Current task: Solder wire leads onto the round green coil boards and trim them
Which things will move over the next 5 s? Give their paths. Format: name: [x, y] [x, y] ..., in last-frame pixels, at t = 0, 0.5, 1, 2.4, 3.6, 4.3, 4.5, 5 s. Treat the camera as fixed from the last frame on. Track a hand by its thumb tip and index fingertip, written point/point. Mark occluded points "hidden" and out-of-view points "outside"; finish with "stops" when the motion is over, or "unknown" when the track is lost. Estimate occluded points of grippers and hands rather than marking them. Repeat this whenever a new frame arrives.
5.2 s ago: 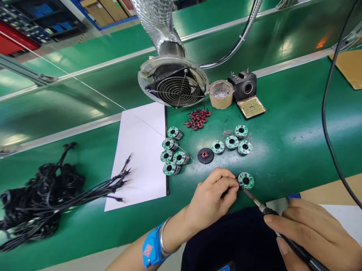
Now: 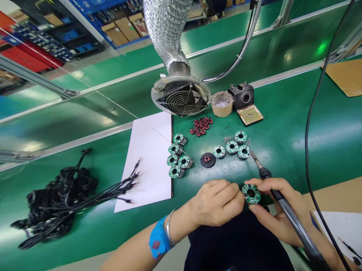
soldering iron: [281, 200] [282, 209] [280, 210] [261, 196] [291, 177] [287, 179] stops
round green coil board: [251, 193] [252, 193] [251, 193] [239, 179] stops
thin silver solder wire: [139, 119] [139, 119] [139, 119] [138, 120] [140, 143] stops
left hand: [238, 201]/[242, 200] [243, 194]/[242, 198] [241, 193]/[240, 193] [203, 172]/[201, 169] [225, 197]/[230, 194] [226, 195]/[231, 193] stops
right hand: [256, 205]/[260, 190] [259, 201]/[261, 198] [257, 199]/[259, 198] [243, 189]/[244, 180] [277, 184]/[267, 180] [275, 184]/[262, 183] stops

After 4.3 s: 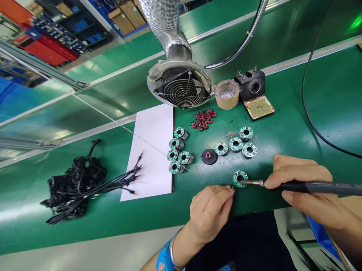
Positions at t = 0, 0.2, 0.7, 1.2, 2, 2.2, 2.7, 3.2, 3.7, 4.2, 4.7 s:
soldering iron: [300, 186] [299, 186] [298, 184] [297, 180] [311, 184] [303, 181] [294, 175] [300, 170] [290, 170] [283, 170] [275, 185]
round green coil board: [240, 179] [240, 179] [240, 179] [240, 179] [240, 179] [240, 179] [240, 179] [240, 179] [241, 178] [192, 174] [186, 170]
round green coil board: [249, 150] [249, 150] [249, 150] [249, 150] [249, 150] [249, 150] [249, 150] [249, 150] [249, 150] [249, 150] [251, 175]
thin silver solder wire: [136, 136] [136, 137] [136, 137] [136, 138] [135, 137] [133, 131] [132, 131] [133, 131] [135, 113] stops
left hand: [228, 194]/[232, 193] [229, 194]/[234, 194] [230, 193]/[235, 193] [231, 194]/[236, 193] [223, 193]/[227, 193] [232, 192]/[236, 193] [232, 192]/[237, 192] [231, 193]/[236, 193] [254, 193]/[237, 168] [197, 177]/[191, 166] [232, 182]/[240, 171]
right hand: [284, 189]/[269, 188] [284, 188]/[268, 189] [285, 187]/[269, 190] [285, 187]/[269, 189] [294, 191]/[279, 187] [288, 187]/[273, 187] [280, 182]/[265, 185] [286, 178]/[272, 182] unknown

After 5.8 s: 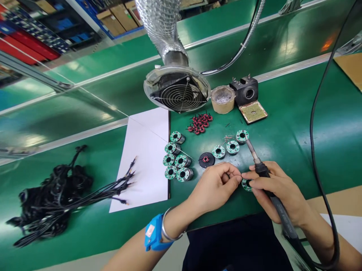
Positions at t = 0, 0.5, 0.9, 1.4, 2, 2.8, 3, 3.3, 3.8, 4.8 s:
soldering iron: [274, 197] [289, 203] [305, 209] [271, 197] [259, 202] [308, 229] [296, 235] [293, 234] [308, 234] [270, 190]
left hand: [241, 178]/[239, 180] [237, 178]/[238, 181] [237, 179]/[238, 180] [237, 179]/[238, 180] [240, 178]/[234, 173] [239, 187]/[242, 186] [239, 187]/[241, 186] [239, 186]/[242, 186] [240, 186]/[243, 186] [242, 187]/[245, 177]

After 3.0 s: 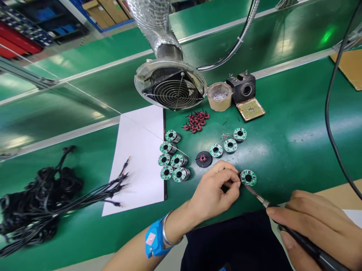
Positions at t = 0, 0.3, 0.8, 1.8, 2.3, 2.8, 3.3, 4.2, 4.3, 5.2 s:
soldering iron: [294, 233] [292, 232] [306, 232] [268, 188] [306, 224] [303, 230] [294, 219] [282, 204] [286, 206] [285, 201]
round green coil board: [248, 178] [248, 178] [248, 178] [249, 177] [249, 177] [249, 177] [249, 177] [254, 191] [256, 193] [257, 193]
left hand: [237, 186]/[240, 185] [237, 185]/[240, 185] [238, 185]/[241, 185] [240, 186]/[243, 176] [238, 186]/[240, 180] [238, 186]/[241, 183] [237, 189]/[244, 185] [235, 189]/[241, 191] [243, 192]/[242, 194] [247, 191]/[242, 193]
right hand: [291, 223]/[274, 214] [286, 219]/[268, 213] [299, 228]/[282, 220] [250, 188]/[248, 171] [297, 218]/[280, 199] [295, 221]/[276, 209] unknown

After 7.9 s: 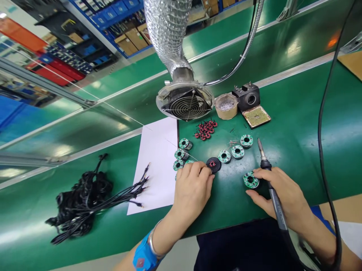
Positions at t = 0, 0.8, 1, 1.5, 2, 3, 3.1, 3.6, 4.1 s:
soldering iron: [273, 193] [263, 217] [278, 214] [326, 203] [272, 191] [309, 196] stops
thin silver solder wire: [146, 127] [132, 145] [137, 140] [153, 144] [156, 137] [168, 135] stops
left hand: [208, 174]/[208, 174] [214, 189]/[218, 191] [233, 202]/[238, 194] [247, 202]/[249, 204] [236, 187]/[239, 188] [236, 185]/[239, 183] [235, 184]/[240, 183] [238, 185]/[242, 182] [239, 185]/[243, 182]
right hand: [252, 189]/[255, 176] [248, 205]/[242, 208] [255, 202]/[252, 208] [303, 201]/[296, 179] [254, 189]/[253, 177] [293, 196]/[281, 188] [295, 198]/[281, 190] [294, 197]/[280, 190] [295, 194]/[279, 189]

